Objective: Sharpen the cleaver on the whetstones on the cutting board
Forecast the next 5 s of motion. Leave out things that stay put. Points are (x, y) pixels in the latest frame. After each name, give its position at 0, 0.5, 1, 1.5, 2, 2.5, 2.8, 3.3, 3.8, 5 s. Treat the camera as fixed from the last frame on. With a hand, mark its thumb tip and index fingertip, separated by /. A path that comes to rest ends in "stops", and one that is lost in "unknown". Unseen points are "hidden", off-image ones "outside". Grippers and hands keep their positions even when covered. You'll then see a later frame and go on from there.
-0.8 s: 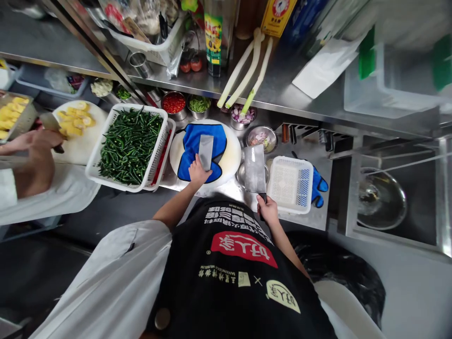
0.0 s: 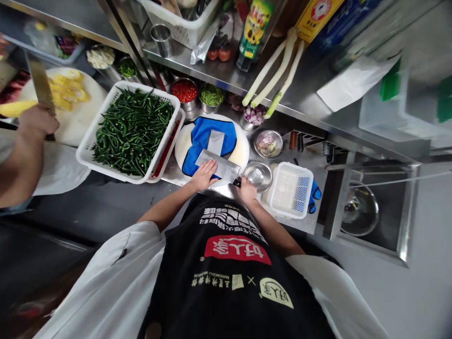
steel cleaver with black handle: (219, 167) (220, 176) (223, 186) (220, 169) (220, 166) (220, 177) (218, 156) (217, 162) (219, 172) (218, 156)
left hand: (218, 180)/(217, 166) (218, 189)/(219, 172) (223, 195)/(221, 178) (215, 184)/(214, 168) (216, 181)/(215, 166) (217, 185)/(215, 170) (215, 173)/(213, 159) (214, 176)/(212, 162) (215, 180)/(213, 165) (214, 174)/(213, 159)
right hand: (236, 185)/(241, 178) (228, 195)/(232, 183) (232, 200)/(232, 188) (231, 187)/(230, 175) (231, 186)/(232, 174) (232, 191)/(232, 180) (230, 180)/(231, 168) (231, 182)/(230, 170) (231, 185)/(230, 174) (233, 178)/(231, 167)

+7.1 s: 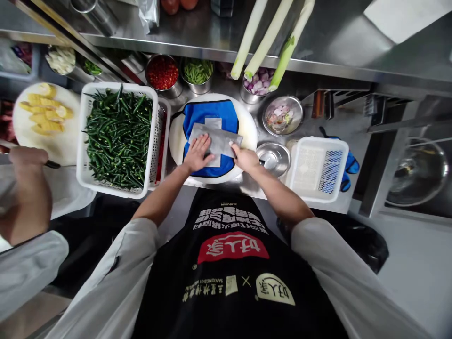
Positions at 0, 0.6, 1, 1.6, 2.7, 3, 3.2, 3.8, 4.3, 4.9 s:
steel cleaver with black handle: (217, 140) (226, 180) (224, 173) (221, 162) (216, 136) (222, 172) (217, 138) (222, 177) (222, 180) (215, 143)
left hand: (215, 165)/(212, 147) (219, 185)/(218, 168) (219, 183)/(217, 166) (218, 179)/(215, 162) (214, 158)/(210, 142) (217, 184)/(215, 168) (214, 161)/(211, 146) (216, 184)/(215, 168) (217, 186)/(215, 170) (213, 165)/(210, 151)
right hand: (237, 167)/(234, 153) (242, 187)/(239, 175) (242, 184)/(239, 172) (241, 178)/(237, 166) (236, 159)/(234, 144) (240, 184)/(237, 171) (236, 162)/(234, 148) (239, 184)/(236, 172) (240, 187)/(237, 174) (237, 167)/(233, 153)

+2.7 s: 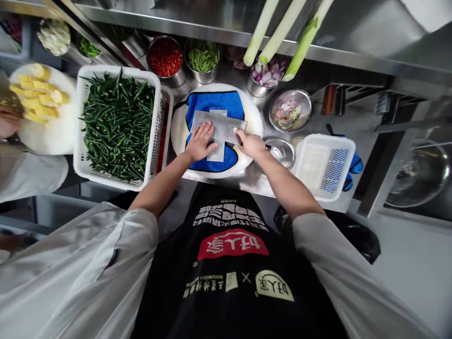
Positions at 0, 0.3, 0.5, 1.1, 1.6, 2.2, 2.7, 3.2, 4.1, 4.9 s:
steel cleaver with black handle: (220, 128) (224, 166) (220, 130) (224, 171) (224, 175) (219, 135) (219, 136) (223, 158) (224, 171) (222, 159)
left hand: (217, 151)/(213, 135) (219, 178)/(217, 162) (217, 155)/(214, 138) (218, 178)/(217, 162) (219, 180)/(217, 164) (216, 159)/(213, 144) (217, 161)/(215, 145) (218, 170)/(216, 154) (218, 178)/(216, 162) (216, 172)/(214, 156)
right hand: (239, 153)/(237, 138) (242, 178)/(239, 166) (239, 157)/(237, 141) (241, 179)/(238, 166) (242, 182)/(239, 169) (239, 161)/(237, 147) (239, 164)/(237, 150) (240, 172)/(238, 159) (241, 179)/(238, 165) (239, 173)/(236, 159)

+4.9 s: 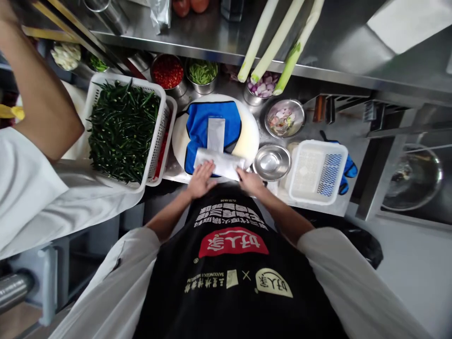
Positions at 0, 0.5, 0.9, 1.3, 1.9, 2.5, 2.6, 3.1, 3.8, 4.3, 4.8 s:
steel cleaver with black handle: (222, 164) (226, 178) (227, 177) (226, 173) (223, 155) (221, 153) (226, 176) (226, 169) (224, 164) (227, 177) (224, 168)
left hand: (216, 176)/(214, 161) (220, 182)/(219, 166) (221, 183)/(220, 167) (220, 182)/(220, 166) (218, 173)/(217, 159) (218, 171)/(217, 156) (220, 182)/(219, 167) (220, 181)/(220, 166) (218, 177)/(218, 162) (220, 184)/(220, 169) (218, 181)/(218, 167)
right hand: (239, 177)/(236, 163) (242, 184)/(240, 171) (242, 185)/(240, 172) (242, 183)/(240, 170) (241, 175)/(239, 162) (240, 173)/(238, 160) (242, 184)/(239, 171) (243, 182)/(240, 169) (241, 179)/(239, 166) (242, 185)/(239, 173) (240, 183)/(238, 170)

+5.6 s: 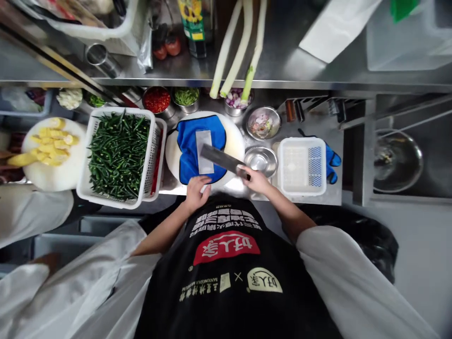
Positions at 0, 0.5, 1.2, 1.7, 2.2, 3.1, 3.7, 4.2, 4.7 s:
steel cleaver with black handle: (222, 160) (297, 181) (288, 180) (255, 161) (209, 137) (203, 168) (202, 173) (195, 155) (200, 162)
left hand: (211, 182)/(213, 178) (259, 165)/(258, 163) (242, 151)/(243, 156) (207, 159)/(209, 156) (221, 184)/(208, 162) (194, 191)/(194, 176) (188, 188)/(189, 177) (179, 177)/(178, 164) (186, 184)/(185, 172)
right hand: (242, 179)/(238, 166) (289, 205)/(288, 213) (284, 206)/(284, 212) (258, 188)/(260, 187) (210, 164)/(212, 161) (221, 162)/(225, 169) (219, 169)/(225, 176) (199, 173)/(211, 159) (210, 173)/(214, 161)

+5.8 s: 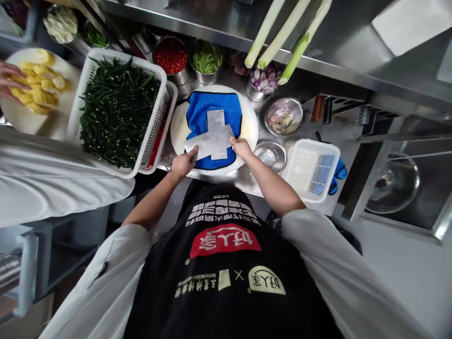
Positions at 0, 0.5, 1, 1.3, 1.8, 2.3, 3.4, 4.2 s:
steel cleaver with black handle: (209, 142) (212, 166) (214, 173) (211, 154) (214, 173) (211, 140) (213, 159) (215, 169)
left hand: (194, 170)/(196, 153) (197, 179)/(198, 166) (198, 183)/(199, 169) (196, 174)/(198, 160) (198, 179)/(200, 164) (196, 168)/(199, 154) (198, 175)/(200, 161) (199, 176)/(201, 162)

